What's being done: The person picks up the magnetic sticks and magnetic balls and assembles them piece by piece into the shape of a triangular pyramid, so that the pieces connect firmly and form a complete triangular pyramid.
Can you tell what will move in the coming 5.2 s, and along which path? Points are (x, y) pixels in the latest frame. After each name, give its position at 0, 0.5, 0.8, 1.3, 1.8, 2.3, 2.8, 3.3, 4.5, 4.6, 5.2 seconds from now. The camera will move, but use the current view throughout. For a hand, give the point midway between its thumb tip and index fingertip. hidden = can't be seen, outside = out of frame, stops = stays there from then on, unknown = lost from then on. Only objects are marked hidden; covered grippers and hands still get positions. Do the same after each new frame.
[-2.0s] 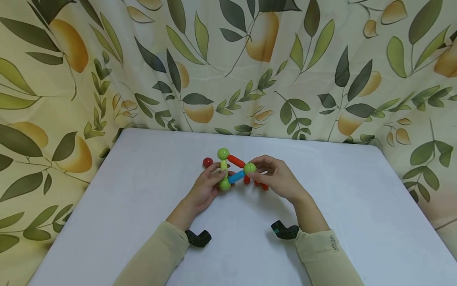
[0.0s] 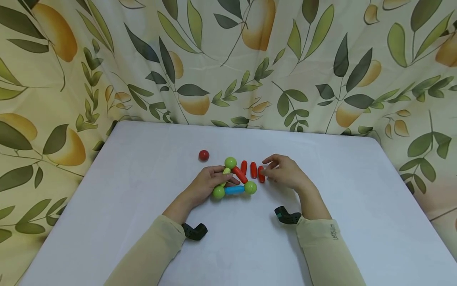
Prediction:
red magnetic stick: (261, 175) (263, 174) (265, 170) (267, 165) (261, 160) (251, 159) (240, 165) (238, 167) (234, 168) stops
right hand: (270, 168) (270, 170) (272, 171) (273, 165) (267, 158) (257, 159) (247, 166) (244, 168) (241, 168) (243, 167) (258, 154)

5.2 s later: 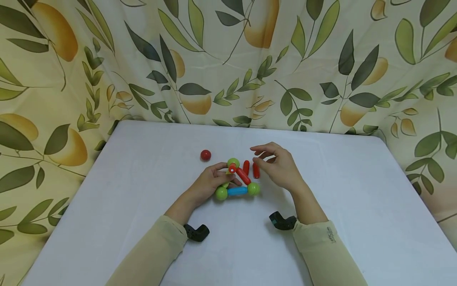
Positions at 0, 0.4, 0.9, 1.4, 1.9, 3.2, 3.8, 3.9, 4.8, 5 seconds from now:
triangle of magnetic sticks and green balls: (236, 183) (236, 182) (235, 180) (234, 176) (233, 172) (232, 168) stops
red magnetic stick: (233, 168) (232, 168) (229, 167) (225, 164) (223, 161) stops
red magnetic stick: (256, 170) (256, 170) (256, 169) (257, 168) (260, 166) (261, 158) (256, 155) (254, 155) (235, 169) (233, 171)
left hand: (244, 170) (244, 170) (241, 168) (239, 166) (236, 163) stops
right hand: (261, 154) (265, 157) (263, 163) (264, 166) (266, 165) (266, 157) (261, 154) (259, 155) (240, 169) (238, 171)

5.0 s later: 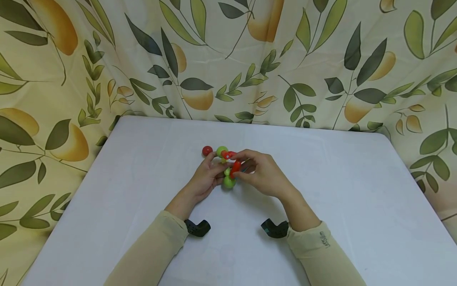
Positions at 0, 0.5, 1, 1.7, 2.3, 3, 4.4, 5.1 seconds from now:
red magnetic stick: (235, 168) (233, 169) (231, 168) (226, 170) (219, 172) (222, 175) stops
red magnetic stick: (249, 166) (249, 166) (249, 166) (249, 166) (249, 166) (256, 161) (248, 154) (244, 159)
right hand: (240, 168) (239, 168) (240, 167) (261, 147) (262, 154) (261, 166) (254, 154) (249, 160)

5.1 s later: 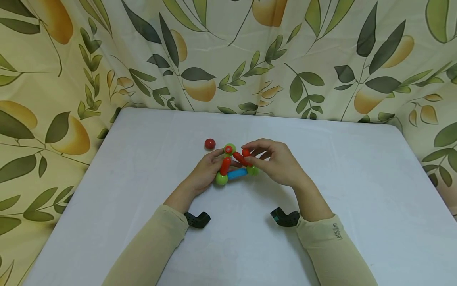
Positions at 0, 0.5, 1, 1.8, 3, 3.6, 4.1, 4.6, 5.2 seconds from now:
red magnetic stick: (228, 150) (230, 150) (233, 151) (239, 152) stops
red magnetic stick: (226, 166) (227, 166) (229, 167) (234, 167) stops
left hand: (238, 153) (239, 154) (240, 153) (242, 152) (249, 158) (245, 153) (224, 144) (221, 143) (222, 148)
right hand: (253, 154) (250, 160) (251, 160) (259, 161) (256, 161) (260, 159) (266, 164) (266, 174) (266, 174)

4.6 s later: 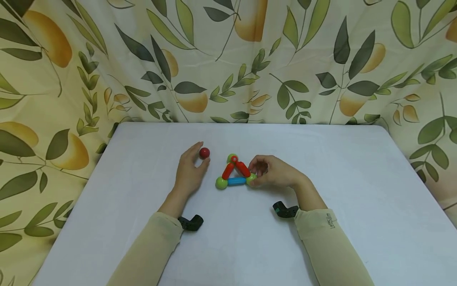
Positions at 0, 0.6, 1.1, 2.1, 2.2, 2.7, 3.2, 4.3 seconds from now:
red magnetic ball: (204, 153) (205, 156) (206, 153) (231, 156) (233, 157) (236, 161) stops
left hand: (214, 150) (215, 155) (217, 152) (242, 156) (244, 157) (246, 160) (246, 161) (239, 164)

